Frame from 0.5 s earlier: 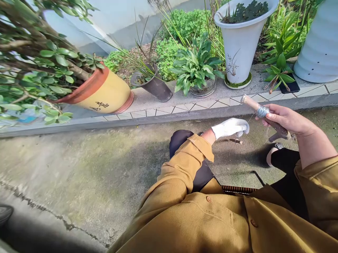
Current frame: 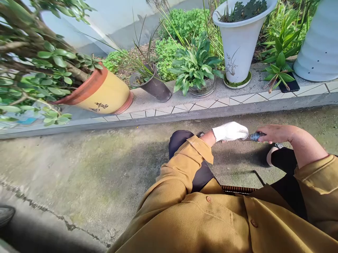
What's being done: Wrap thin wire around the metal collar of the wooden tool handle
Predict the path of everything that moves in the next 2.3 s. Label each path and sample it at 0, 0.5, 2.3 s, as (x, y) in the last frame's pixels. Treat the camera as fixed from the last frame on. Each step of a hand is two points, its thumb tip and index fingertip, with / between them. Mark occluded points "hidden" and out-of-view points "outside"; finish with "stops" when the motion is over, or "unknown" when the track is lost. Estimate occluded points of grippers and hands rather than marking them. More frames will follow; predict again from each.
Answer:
wooden tool handle with wire-wrapped collar: (258, 136) (260, 117) (254, 140)
reddish stick spool of thin wire: (233, 139) (231, 137) (223, 141)
right hand: (258, 140)/(259, 141) (258, 120)/(255, 116) (257, 146)/(253, 144)

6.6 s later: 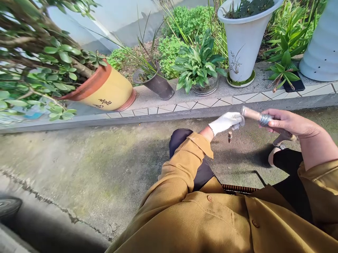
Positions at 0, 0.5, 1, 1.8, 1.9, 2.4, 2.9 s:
wooden tool handle with wire-wrapped collar: (266, 120) (259, 126) (266, 117) (256, 137) (255, 138) (262, 115) (254, 143)
reddish stick spool of thin wire: (230, 135) (234, 141) (232, 144) (223, 136) (223, 135) (235, 140) (225, 139)
left hand: (245, 122)/(243, 126) (247, 136)/(246, 139) (245, 126)/(244, 130) unknown
right hand: (266, 124)/(259, 121) (256, 128)/(259, 125) (265, 121)/(259, 116) (258, 142)/(257, 139) (258, 144)/(256, 141) (257, 119)/(261, 116) (259, 149)/(253, 145)

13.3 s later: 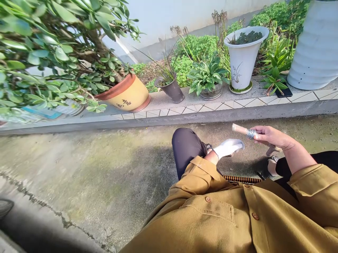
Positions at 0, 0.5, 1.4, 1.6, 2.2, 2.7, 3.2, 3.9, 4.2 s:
wooden tool handle with wire-wrapped collar: (253, 134) (250, 148) (250, 139) (250, 158) (250, 135) (255, 134) (251, 136) (255, 127) (250, 141)
reddish stick spool of thin wire: hidden hidden (235, 158) (231, 157) (230, 153) (230, 151) (237, 164) (234, 162) (233, 162)
right hand: (251, 137)/(246, 134) (251, 152)/(252, 151) (251, 142)/(251, 140) (254, 161)/(252, 159) (250, 139)/(251, 136) (254, 141)/(248, 136) (252, 140)/(254, 138) (252, 130)/(254, 129) (252, 144)/(253, 142)

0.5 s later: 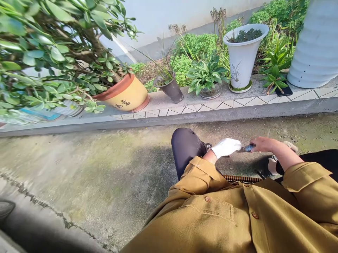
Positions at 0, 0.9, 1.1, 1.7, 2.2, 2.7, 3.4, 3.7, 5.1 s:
wooden tool handle with wire-wrapped collar: (250, 148) (250, 139) (250, 157) (250, 134) (255, 134) (251, 136) (255, 127) (250, 141) (251, 154)
reddish stick spool of thin wire: hidden (235, 158) (231, 157) (230, 153) (230, 151) (237, 164) (234, 162) (233, 161) hidden
right hand: (251, 152)/(252, 151) (250, 142)/(251, 139) (254, 160)/(252, 159) (249, 138)/(250, 136) (254, 141)/(248, 136) (252, 140)/(254, 137) (252, 130)/(254, 128) (252, 144)/(253, 142) (255, 156)/(251, 152)

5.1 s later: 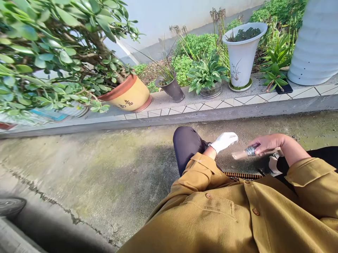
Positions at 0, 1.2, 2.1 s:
wooden tool handle with wire-wrapped collar: (251, 151) (247, 129) (244, 133)
left hand: (237, 139)/(237, 143) (235, 133)/(242, 136) (241, 138)/(241, 126)
right hand: (254, 152)/(251, 149) (247, 131)/(243, 130) (242, 136)/(238, 135)

